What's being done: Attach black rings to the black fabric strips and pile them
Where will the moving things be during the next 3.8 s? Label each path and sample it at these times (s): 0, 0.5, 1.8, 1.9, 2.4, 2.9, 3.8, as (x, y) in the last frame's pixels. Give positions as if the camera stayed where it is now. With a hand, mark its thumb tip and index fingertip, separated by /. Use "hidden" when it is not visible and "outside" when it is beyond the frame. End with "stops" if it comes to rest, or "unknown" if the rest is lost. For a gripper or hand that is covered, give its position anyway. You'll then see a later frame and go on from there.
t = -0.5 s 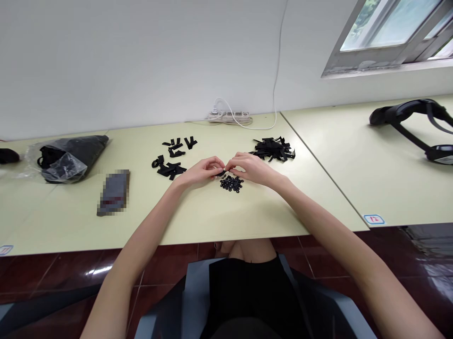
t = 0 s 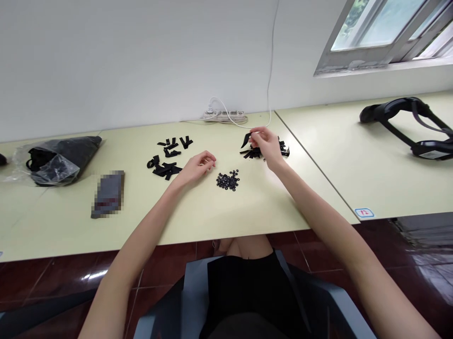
left hand: (213, 162)/(214, 163) (179, 157)/(183, 153) (221, 158)/(217, 160) (222, 157)/(216, 157) (226, 160)/(217, 157) (223, 159)/(223, 160) (226, 166)/(223, 168)
right hand: (250, 135)/(250, 135) (271, 127)/(274, 121) (223, 158)/(224, 157) (223, 158)/(224, 157) (223, 158)/(227, 155) (227, 156)/(224, 155) (222, 163)/(226, 164)

